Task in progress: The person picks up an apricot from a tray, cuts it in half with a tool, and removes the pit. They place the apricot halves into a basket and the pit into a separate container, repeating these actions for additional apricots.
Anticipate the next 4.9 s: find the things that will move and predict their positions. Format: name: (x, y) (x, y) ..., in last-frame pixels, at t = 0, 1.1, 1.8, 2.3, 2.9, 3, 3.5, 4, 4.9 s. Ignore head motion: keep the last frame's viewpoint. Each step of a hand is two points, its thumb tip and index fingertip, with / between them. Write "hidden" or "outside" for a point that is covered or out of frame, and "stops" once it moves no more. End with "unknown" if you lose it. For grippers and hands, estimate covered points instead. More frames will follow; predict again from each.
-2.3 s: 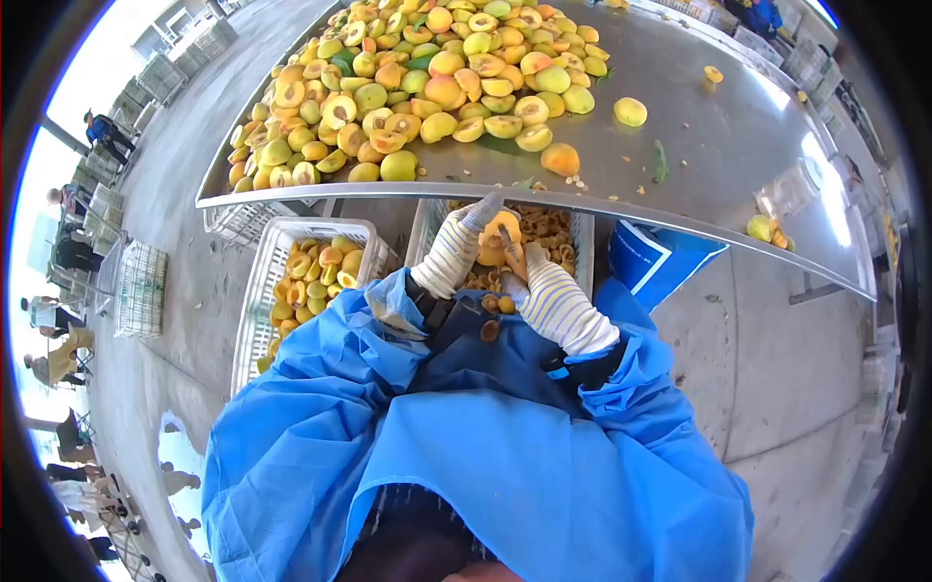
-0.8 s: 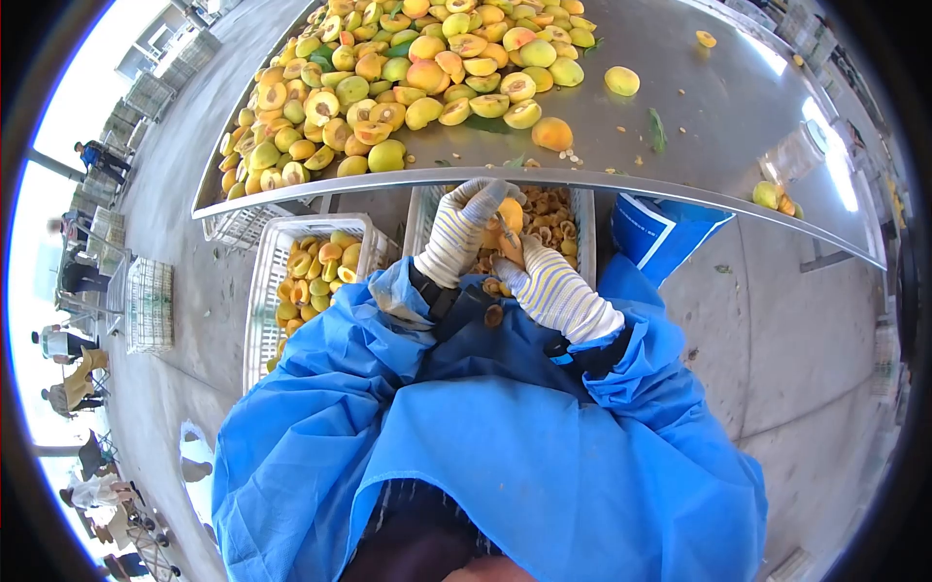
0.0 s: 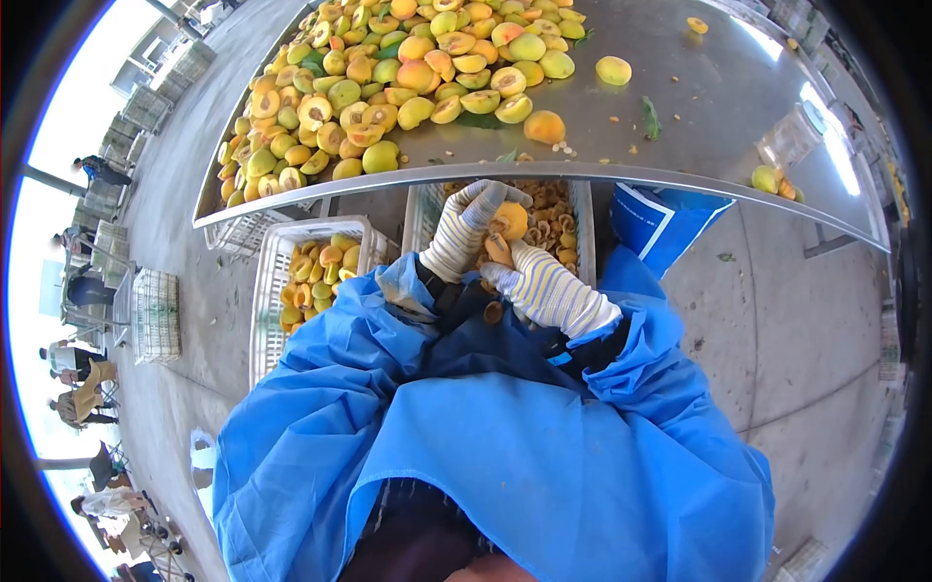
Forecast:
wooden-handled pitting knife: (498, 249) (500, 236) (498, 244) (517, 245) (510, 250) (509, 246) (512, 216) (497, 235) (535, 204)
yellow-green apricot half: (380, 157) (380, 157) (380, 157) (380, 157) (390, 148) (387, 140) (475, 198) (479, 209) (473, 206)
left hand: (495, 188)/(515, 194) (489, 174)/(507, 187) (495, 180)/(514, 194) (343, 202)/(330, 199) (400, 154)/(360, 137) (399, 148)/(362, 135) (436, 165)/(483, 168) (451, 180)/(475, 178) (449, 183)/(476, 176)
right hand: (483, 260)/(488, 254) (489, 251)/(492, 261) (497, 251)/(500, 272) (512, 259)/(528, 245) (502, 266)/(521, 249) (500, 261)/(520, 249) (504, 237)/(524, 230) (496, 258)/(515, 242) (521, 222)/(536, 214)

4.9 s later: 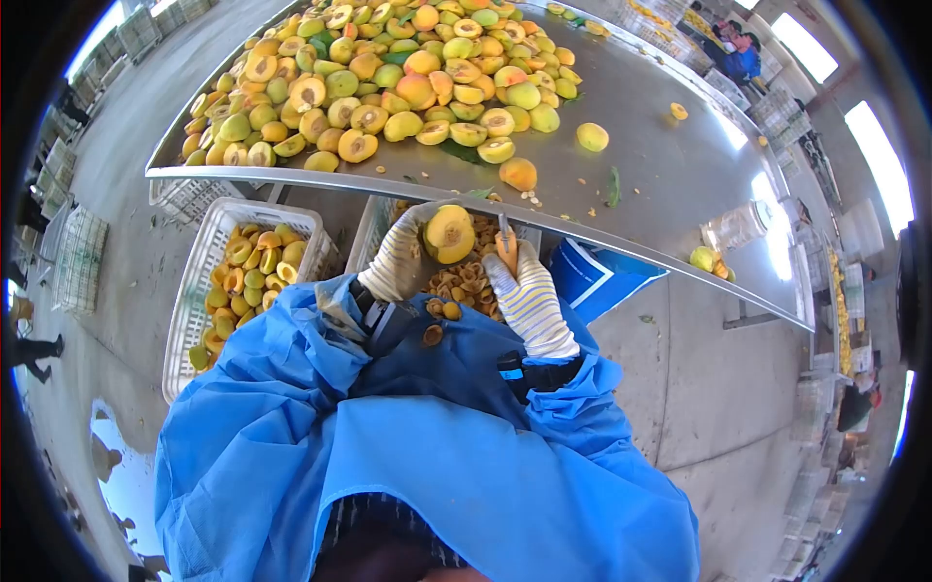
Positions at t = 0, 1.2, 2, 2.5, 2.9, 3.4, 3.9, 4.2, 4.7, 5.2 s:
wooden-handled pitting knife: (505, 244) (471, 253) (472, 262) (455, 266) (456, 270) (456, 282) (460, 282) (452, 284) (459, 278) (452, 288)
yellow-green apricot half: (449, 233) (455, 231) (446, 242) (445, 239) (451, 238) (456, 256) (461, 258) (457, 262) (466, 253) (461, 267)
left hand: (433, 205)/(456, 205) (429, 199)/(458, 198) (428, 208)/(458, 211) (428, 203)/(447, 208) (440, 213)/(453, 219) (464, 226)/(471, 242) (469, 232)/(472, 240) (468, 235)/(471, 243) (473, 234)/(473, 238) (475, 249)/(474, 257)
right hand: (490, 258)/(501, 254) (457, 267)/(468, 258) (461, 275)/(485, 265) (441, 282)/(452, 272) (436, 289)/(439, 276) (443, 290)/(448, 306) (454, 291)/(457, 314) (438, 296)/(441, 308) (447, 283)/(448, 307) (443, 293)/(444, 314)

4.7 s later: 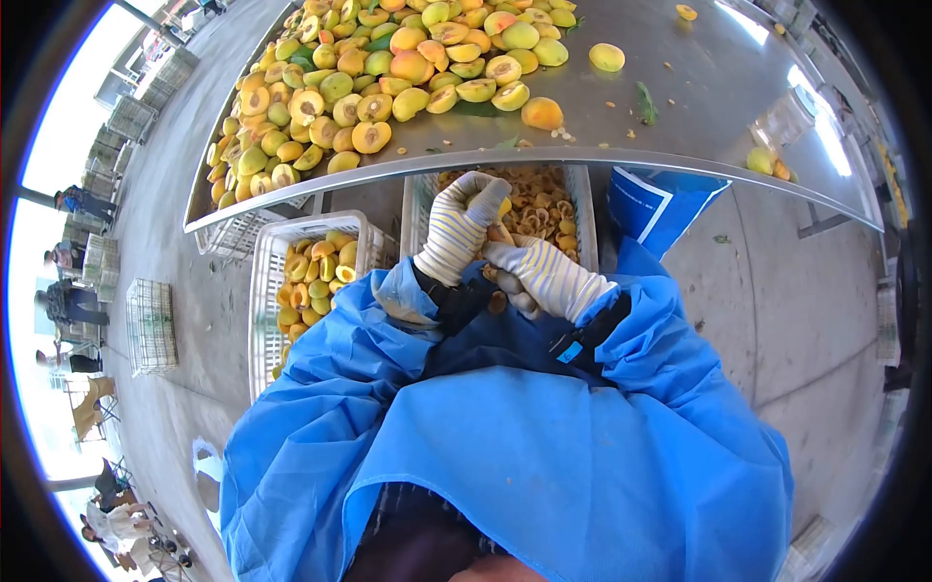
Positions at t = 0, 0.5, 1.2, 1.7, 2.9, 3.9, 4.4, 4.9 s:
wooden-handled pitting knife: (499, 236) (497, 248) (487, 251) (495, 232) (521, 239) (508, 219) (517, 239) (514, 240)
yellow-green apricot half: (501, 208) (502, 224) (503, 225) (501, 205) (503, 188) (362, 173) hidden hidden
left hand: (502, 186)/(505, 191) (510, 202)/(513, 211) (506, 199)/(518, 207) (494, 173)/(510, 180) (501, 191)/(507, 167) (316, 168)/(350, 141) (246, 317)/(243, 306) (282, 264)/(260, 265)
right hand: (489, 245)/(497, 268) (488, 256)/(496, 277) (480, 270)/(488, 276) (489, 242)/(489, 250) (512, 215)/(512, 245) (497, 228)/(499, 222) (507, 249)/(509, 206) (507, 254)/(511, 222)

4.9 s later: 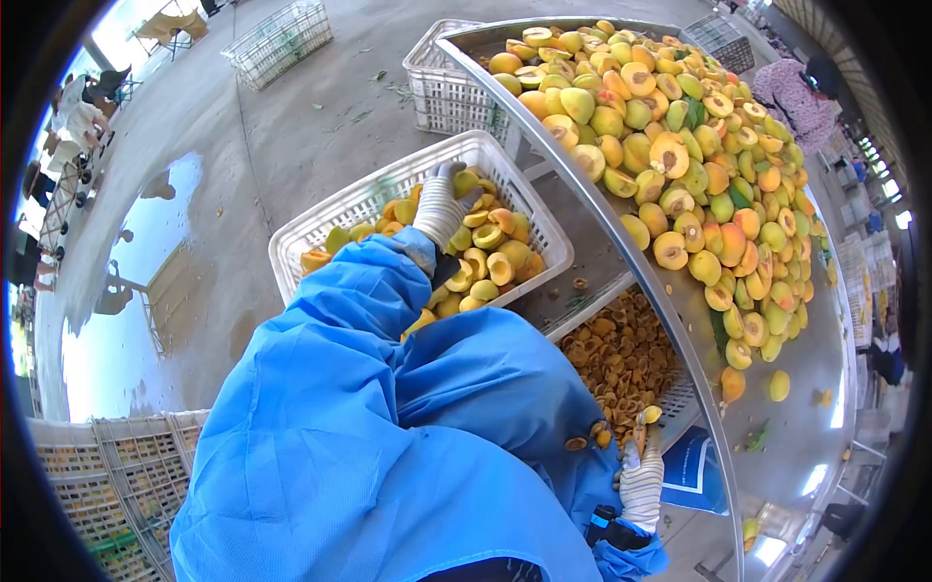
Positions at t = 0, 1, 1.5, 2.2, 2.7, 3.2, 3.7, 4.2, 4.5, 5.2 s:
wooden-handled pitting knife: (641, 436) (656, 430) (657, 446) (703, 449) (696, 445) (686, 447) (687, 458) (687, 466) (683, 480) (677, 462)
orange blushed apricot half: (731, 384) (731, 384) (737, 391) (713, 420) (711, 423) (696, 420) (699, 434) (694, 438) (695, 437) (685, 438)
left hand: (477, 192)/(462, 165) (721, 293)/(739, 284) (732, 403)/(749, 392) (742, 409)/(735, 412) (727, 420)/(734, 418) (728, 403)/(720, 410) (735, 426)/(720, 433) (734, 430)/(714, 439) (732, 431)/(714, 434) (727, 428)/(706, 439)
right hand: (630, 442)/(649, 421) (640, 444)/(672, 415) (645, 459)/(672, 438) (688, 458)/(695, 460) (681, 452)/(691, 456) (674, 447)/(681, 442) (679, 468)/(665, 458) (687, 471)/(669, 477) (694, 474)/(671, 482) (677, 466)/(649, 472)

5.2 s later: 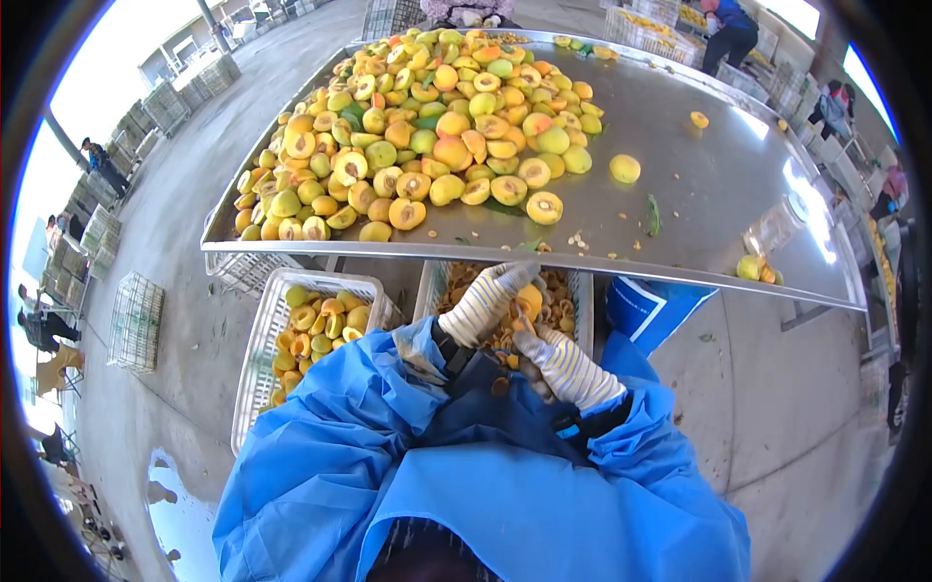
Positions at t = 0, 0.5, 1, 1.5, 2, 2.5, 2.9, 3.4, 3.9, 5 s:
wooden-handled pitting knife: (523, 326) (543, 321) (553, 306) (574, 298) (541, 305) (524, 317) (537, 311) (525, 320) (530, 326) (535, 324)
yellow apricot half: (545, 208) (545, 208) (545, 208) (543, 206) (499, 278) (511, 295) (519, 292) (519, 297) (523, 293) (468, 271)
left hand: (530, 261)/(542, 284) (454, 242)/(449, 245) (519, 203)/(508, 191) (553, 226)/(550, 196) (477, 247)/(504, 248) (492, 250)/(525, 269) (487, 251)/(530, 272) (509, 264)/(530, 283) (507, 259)/(532, 271) (464, 244)/(470, 242)
right hand: (519, 329)/(517, 354) (538, 332)/(537, 326) (546, 320)/(554, 305) (561, 314)/(565, 299) (533, 325)/(541, 301) (520, 336)/(537, 324) (529, 332)/(531, 328) (518, 342)/(513, 344) (535, 322)/(525, 344) (529, 338)/(532, 304)

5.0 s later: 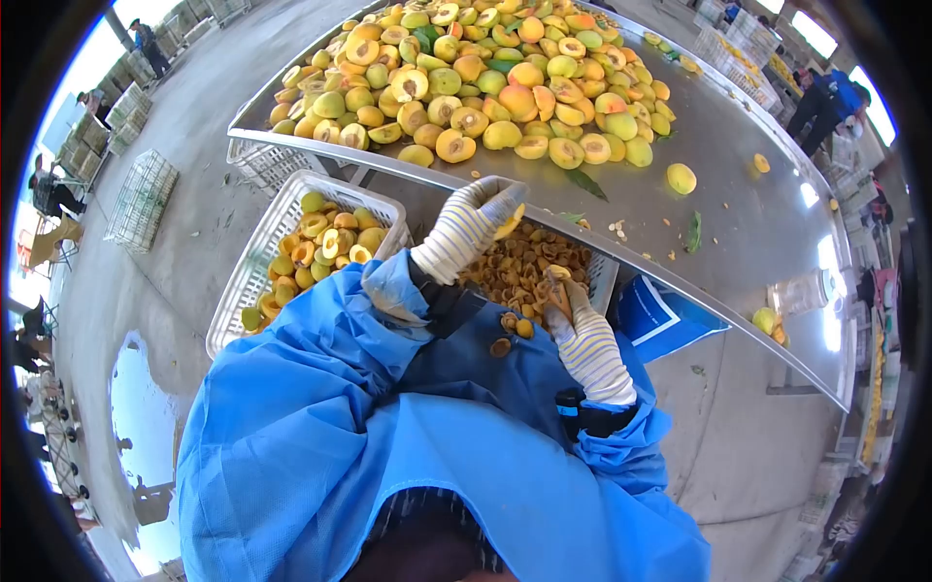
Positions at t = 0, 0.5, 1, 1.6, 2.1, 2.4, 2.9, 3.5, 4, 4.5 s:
wooden-handled pitting knife: (558, 297) (542, 302) (577, 280) (569, 283) (557, 288) (563, 279) (550, 289) (548, 297) stops
golden apricot half: (454, 145) (459, 147) (518, 193) (557, 258) (547, 264) (546, 259) (544, 270) stops
left hand: (514, 192)/(518, 193) (457, 144)/(444, 114) (519, 175)/(530, 166) (555, 219)/(576, 230) (548, 221)/(563, 233) (545, 213)/(563, 226) (549, 222)/(562, 242) (561, 228)/(568, 261) stops
right hand: (549, 309)/(560, 276) (556, 324)/(553, 281) (563, 296)/(573, 272) (562, 297)/(577, 284) (546, 304)/(566, 297) (555, 298)/(572, 286) (544, 312)/(563, 299) (537, 317)/(552, 299) (535, 321)/(542, 307) (530, 321)/(529, 316)

